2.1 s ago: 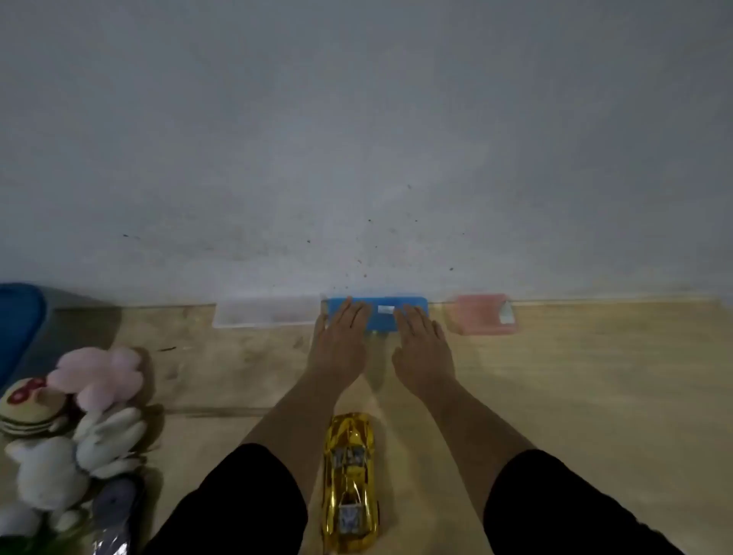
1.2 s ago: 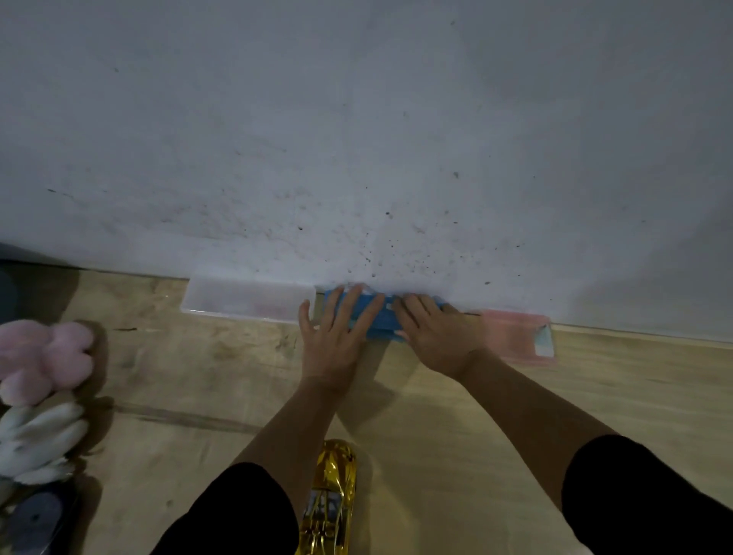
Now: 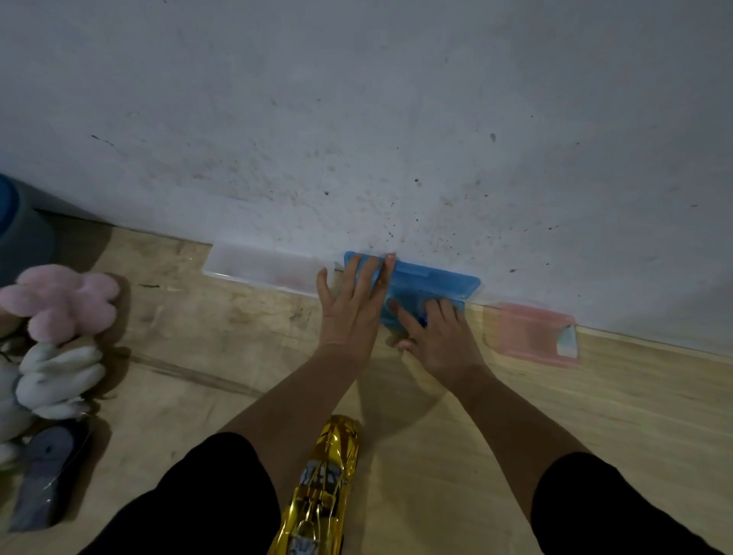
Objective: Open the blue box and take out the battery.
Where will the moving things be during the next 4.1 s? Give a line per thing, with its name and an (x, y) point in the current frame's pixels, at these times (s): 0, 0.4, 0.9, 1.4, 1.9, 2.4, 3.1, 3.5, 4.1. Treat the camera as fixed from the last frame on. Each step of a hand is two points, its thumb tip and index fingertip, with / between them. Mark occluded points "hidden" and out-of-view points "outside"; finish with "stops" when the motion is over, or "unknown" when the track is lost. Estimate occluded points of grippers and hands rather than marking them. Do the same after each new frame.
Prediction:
left hand: (362, 320)/(380, 254) (366, 317)/(379, 254) (363, 323)/(379, 256) (360, 346)/(370, 293) (343, 339)/(354, 295) (228, 293)/(232, 250) (238, 281)/(258, 253) (241, 289)/(235, 233) (244, 282)/(239, 220)
right hand: (393, 340)/(400, 298) (395, 334)/(399, 287) (381, 349)/(390, 337) (410, 332)/(415, 300) (386, 330)/(393, 294) (277, 322)/(284, 275) (295, 301)/(286, 261) (275, 269)/(281, 237) (241, 303)/(258, 276)

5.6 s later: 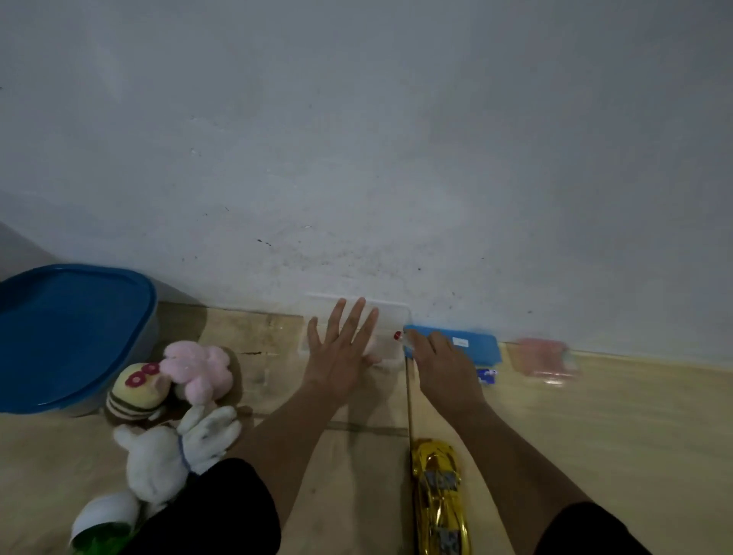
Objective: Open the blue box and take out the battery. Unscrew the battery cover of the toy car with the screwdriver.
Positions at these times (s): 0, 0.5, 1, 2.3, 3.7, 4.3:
gold toy car: (441, 501) (441, 501) (441, 501) (451, 482) (481, 487) (457, 477)
red and clear screwdriver: (401, 338) (548, 450) (554, 484) outside outside (586, 487)
black battery cover: hidden hidden hidden hidden (510, 509) (483, 494)
left hand: (376, 365)/(368, 311) (485, 438)/(443, 400) (503, 510)/(480, 447) (485, 485)/(452, 439) (519, 550)/(486, 467) (497, 536)/(464, 458)
right hand: (416, 363)/(412, 338) (539, 442)/(537, 429) (547, 501)/(541, 481) (504, 510)/(478, 455) (527, 491)/(524, 439) (556, 471)/(574, 423)

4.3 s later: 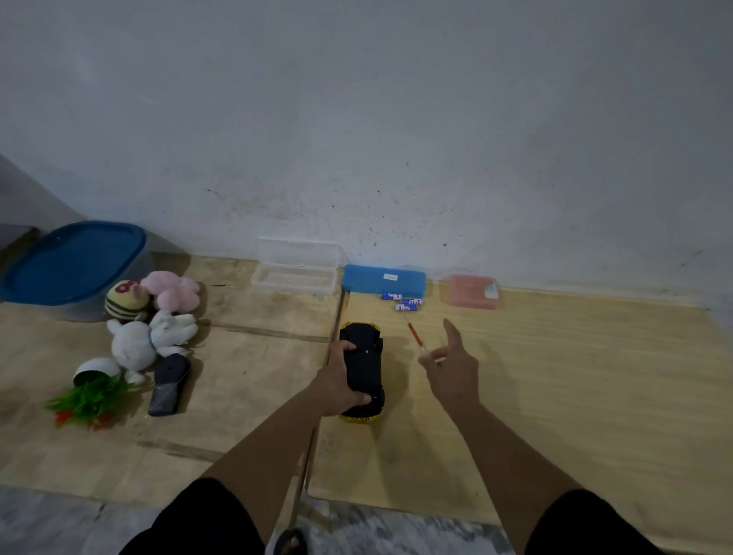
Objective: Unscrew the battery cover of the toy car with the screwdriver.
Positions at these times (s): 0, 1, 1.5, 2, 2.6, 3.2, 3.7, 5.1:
gold toy car: (362, 372) (373, 367) (373, 366) (369, 375) (368, 379) (369, 376) (367, 376) (379, 363)
red and clear screwdriver: (423, 349) (405, 323) (402, 321) (388, 331) (374, 325) (376, 324) (369, 324) (380, 302)
black battery cover: (363, 371) (373, 366) (373, 365) (369, 373) (368, 377) (370, 375) (368, 373) (381, 360)
left hand: (369, 399)/(353, 346) (381, 394)/(362, 340) (379, 395)/(361, 338) (376, 403)/(359, 349) (371, 403)/(355, 354) (372, 401)/(358, 352) (370, 401)/(356, 351) (381, 386)/(367, 342)
right hand: (422, 353)/(447, 319) (408, 301)/(422, 290) (407, 299)/(419, 289) (399, 313)/(396, 280) (360, 314)/(359, 299) (370, 308)/(366, 284) (361, 307)/(363, 288) (378, 287)/(374, 278)

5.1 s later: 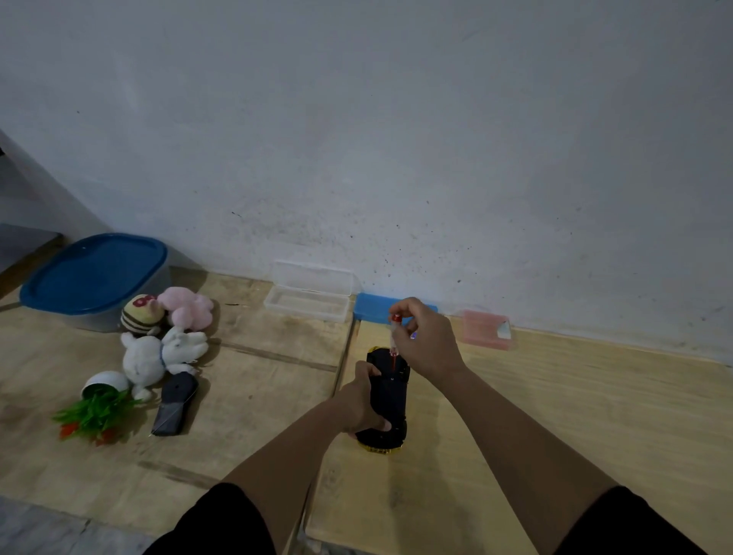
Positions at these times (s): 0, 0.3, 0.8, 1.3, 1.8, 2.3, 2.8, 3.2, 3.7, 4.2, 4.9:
gold toy car: (386, 398) (388, 392) (382, 399) (386, 399) (380, 401) (377, 406) (377, 406) (367, 395) (380, 414) (394, 415) (408, 413)
red and clear screwdriver: (395, 342) (402, 333) (402, 342) (397, 347) (394, 349) (389, 348) (386, 351) (408, 334) (436, 427) (441, 439) (447, 455)
black battery cover: (389, 396) (392, 389) (387, 396) (389, 397) (384, 400) (381, 403) (380, 404) (368, 392) (383, 411) (397, 410) (480, 439)
left hand: (388, 424)/(376, 376) (392, 419)/(377, 370) (384, 425)/(373, 376) (388, 422)/(379, 370) (378, 423)/(374, 377) (377, 429)/(371, 381) (378, 428)/(371, 380) (373, 416)/(361, 369) (382, 435)/(375, 389) (396, 439)/(390, 391) (413, 438)/(407, 378)
right hand: (392, 324)/(389, 314) (397, 314)/(397, 304) (402, 321)/(398, 311) (390, 326)/(387, 317) (385, 326)/(388, 316) (391, 324)/(382, 311) (379, 330)/(380, 322) (418, 340)/(419, 338) (441, 451)/(446, 417) (405, 405)/(408, 385) (486, 430)/(485, 414)

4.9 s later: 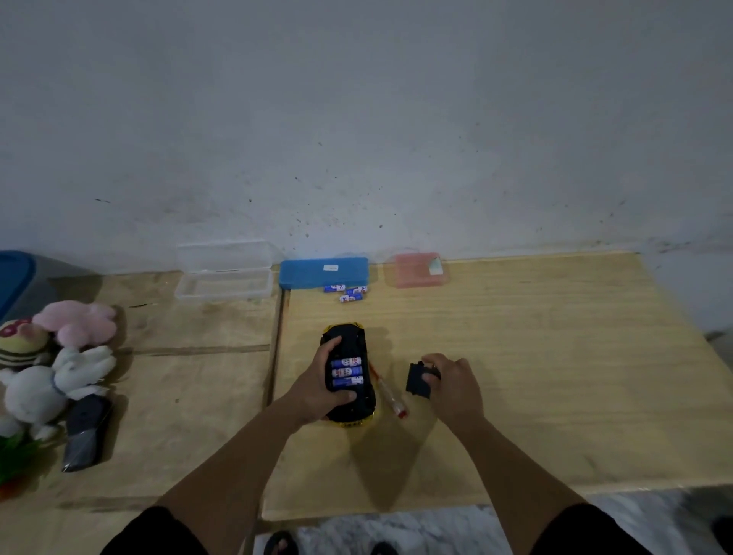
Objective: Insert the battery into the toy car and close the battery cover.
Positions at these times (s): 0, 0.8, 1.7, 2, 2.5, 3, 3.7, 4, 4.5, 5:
gold toy car: (347, 374) (344, 364) (322, 375) (321, 377) (318, 373) (313, 374) (321, 381) (318, 373) (321, 373) (325, 379)
bunch of blue AA batteries: (347, 372) (345, 362) (321, 377) (321, 379) (310, 378) (316, 374) (324, 384) (332, 372) (338, 372) (340, 376)
left hand: (355, 397)/(341, 339) (352, 381)/(324, 322) (317, 408)/(300, 343) (318, 412)/(300, 346) (323, 406)/(298, 347) (305, 409)/(288, 345) (319, 415)/(299, 354) (315, 407)/(293, 346) (314, 406)/(297, 345) (321, 411)/(303, 349)
right hand: (427, 370)/(425, 354) (359, 362)/(345, 335) (331, 361)/(311, 354) (330, 365)/(313, 359) (304, 370)/(301, 371) (318, 368)/(312, 346) (304, 380)/(320, 375) (318, 355)/(323, 353) (327, 368)/(331, 358) (321, 372)/(335, 365)

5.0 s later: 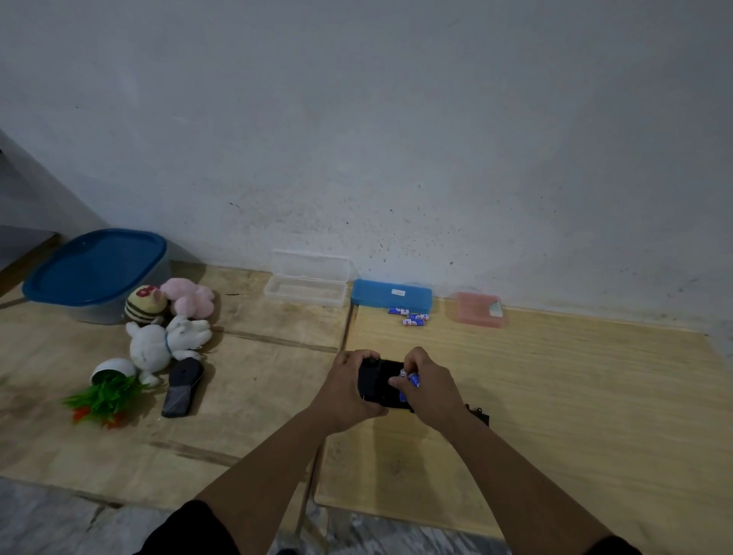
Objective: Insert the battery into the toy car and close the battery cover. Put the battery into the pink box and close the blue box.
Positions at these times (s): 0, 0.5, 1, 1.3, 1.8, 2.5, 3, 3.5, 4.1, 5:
gold toy car: (393, 383) (380, 374) (369, 378) (363, 382) (356, 391) (368, 425) stops
bunch of blue AA batteries: (409, 382) (410, 386) (404, 394) (403, 412) (396, 419) (406, 441) (422, 412) hidden hidden hidden
left hand: (387, 410)/(377, 353) (381, 395)/(365, 331) (375, 391)/(361, 339) (364, 348)/(338, 310) (367, 359)/(356, 324) (376, 391)/(371, 372) (375, 372)/(371, 353) (454, 326)/(454, 301) (466, 313)/(464, 286) (465, 327)/(461, 293)
right hand: (392, 375)/(406, 371) (374, 396)/(384, 342) (372, 396)/(377, 347) (369, 420)/(365, 365) (363, 434)/(359, 379) (377, 442)/(384, 396) (396, 410)/(402, 376) (483, 332)/(483, 314) (488, 347)/(478, 321) (491, 306)/(480, 292)

